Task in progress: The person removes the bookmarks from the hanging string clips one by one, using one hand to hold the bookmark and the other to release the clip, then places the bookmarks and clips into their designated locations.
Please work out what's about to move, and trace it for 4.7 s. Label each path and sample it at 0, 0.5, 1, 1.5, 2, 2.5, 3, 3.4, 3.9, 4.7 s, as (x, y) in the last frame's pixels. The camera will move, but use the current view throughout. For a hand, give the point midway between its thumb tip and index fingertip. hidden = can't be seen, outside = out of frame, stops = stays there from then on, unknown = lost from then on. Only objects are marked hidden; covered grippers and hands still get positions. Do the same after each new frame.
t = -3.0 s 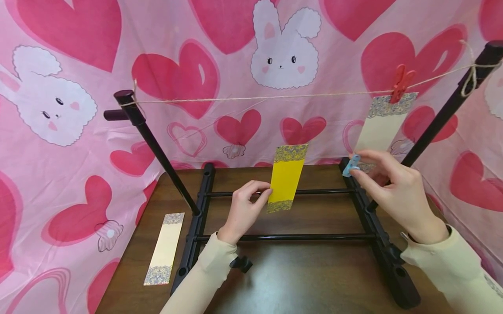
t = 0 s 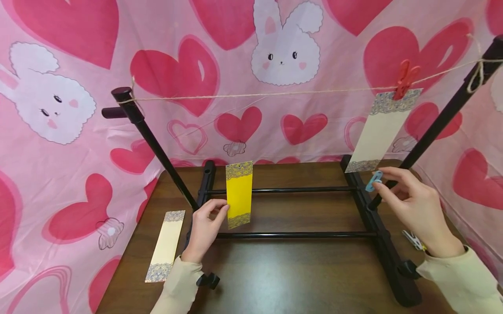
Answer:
yellow bookmark: (239, 194) (235, 197) (229, 197) (221, 198) (212, 198) (196, 197) (183, 201) (178, 204) (167, 207) (157, 215)
blue clothespin: (374, 181) (376, 184) (380, 186) (383, 189) (388, 190) (393, 192) (401, 195) (403, 196) (407, 198) (411, 201)
left hand: (229, 207) (224, 209) (218, 210) (212, 211) (202, 211) (186, 213) (171, 215) (166, 218) (155, 220) (141, 229)
right hand: (380, 181) (384, 184) (388, 186) (392, 187) (397, 189) (403, 191) (409, 193) (412, 194) (417, 196) (422, 197)

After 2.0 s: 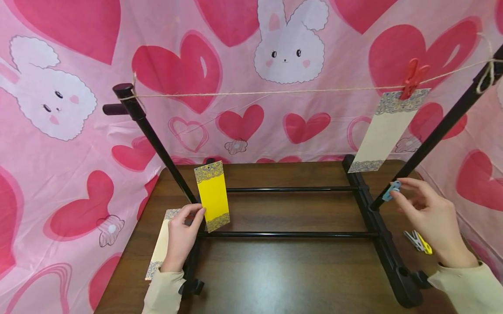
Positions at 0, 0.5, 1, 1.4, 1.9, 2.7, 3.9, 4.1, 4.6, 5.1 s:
yellow bookmark: (213, 196) (198, 196) (184, 199) (179, 203) (168, 205) (158, 213) (165, 238) stops
blue clothespin: (391, 191) (397, 193) (404, 196) (407, 197) (410, 199) (415, 202) (416, 209) (416, 210) (417, 219) (418, 223)
left hand: (203, 210) (187, 211) (172, 214) (167, 217) (156, 218) (142, 228) (148, 242) stops
right hand: (401, 190) (406, 192) (413, 194) (416, 195) (420, 197) (425, 198) (426, 205) (427, 206) (425, 216) (427, 219)

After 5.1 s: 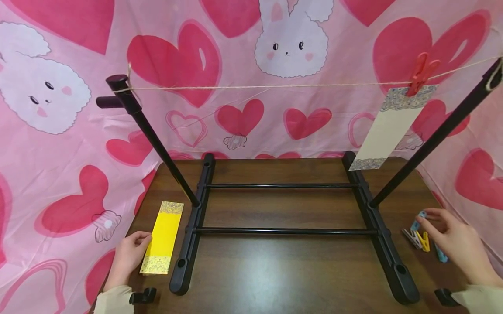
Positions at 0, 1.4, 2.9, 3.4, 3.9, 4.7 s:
blue clothespin: (417, 222) (415, 242) (418, 249) stops
left hand: (146, 238) (147, 240) (161, 239) stops
right hand: (427, 218) (422, 235) (417, 243) (416, 243) (417, 245) (420, 239)

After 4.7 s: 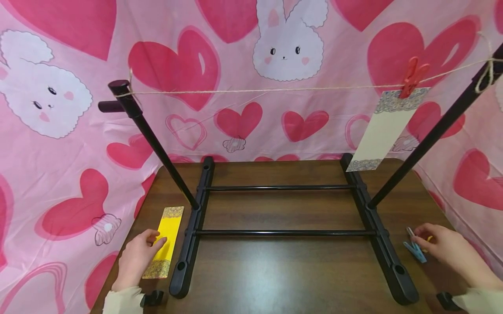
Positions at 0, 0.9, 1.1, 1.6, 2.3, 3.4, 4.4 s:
left hand: (158, 241) (170, 232) (172, 230) (185, 223) (216, 210) (269, 179) (317, 156)
right hand: (418, 239) (409, 216) (408, 211) (405, 199) (409, 183) (410, 159) (429, 121)

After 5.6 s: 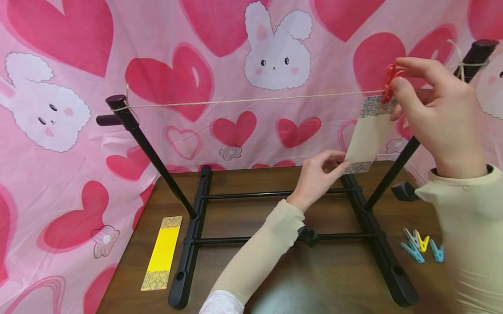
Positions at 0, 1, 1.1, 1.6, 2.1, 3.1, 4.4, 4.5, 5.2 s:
cream bookmark with gray patterned ends: (369, 135) (369, 138) (369, 137) (369, 140) (364, 143) (350, 148) (331, 165) (329, 166) (316, 171)
red clothespin: (391, 83) (391, 84) (392, 84) (393, 84) (394, 79) (391, 84) (398, 106) (398, 108) (397, 115)
left hand: (351, 161) (351, 162) (351, 162) (348, 164) (345, 167) (332, 171) (315, 185) (313, 186) (302, 190)
right hand: (400, 70) (398, 70) (399, 70) (404, 69) (407, 65) (409, 73) (409, 94) (408, 96) (407, 104)

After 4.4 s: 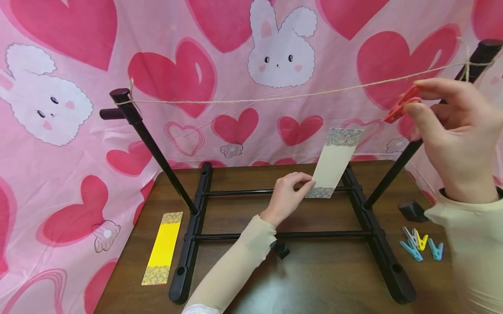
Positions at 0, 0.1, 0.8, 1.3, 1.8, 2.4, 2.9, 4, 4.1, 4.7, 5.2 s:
cream bookmark with gray patterned ends: (333, 163) (331, 164) (318, 169) (307, 172) (297, 174) (284, 175) (276, 178) (257, 185) (256, 186) (247, 190) (239, 194)
red clothespin: (402, 105) (402, 107) (401, 114) (398, 123) (394, 134) (389, 148) (390, 155) (391, 172) (391, 175) (395, 182) (401, 190)
left hand: (317, 183) (315, 184) (304, 188) (294, 191) (285, 194) (272, 194) (265, 197) (247, 205) (246, 206) (238, 210) (229, 213)
right hand: (415, 92) (414, 94) (412, 103) (409, 113) (403, 126) (397, 143) (398, 151) (398, 168) (398, 170) (403, 178) (410, 186)

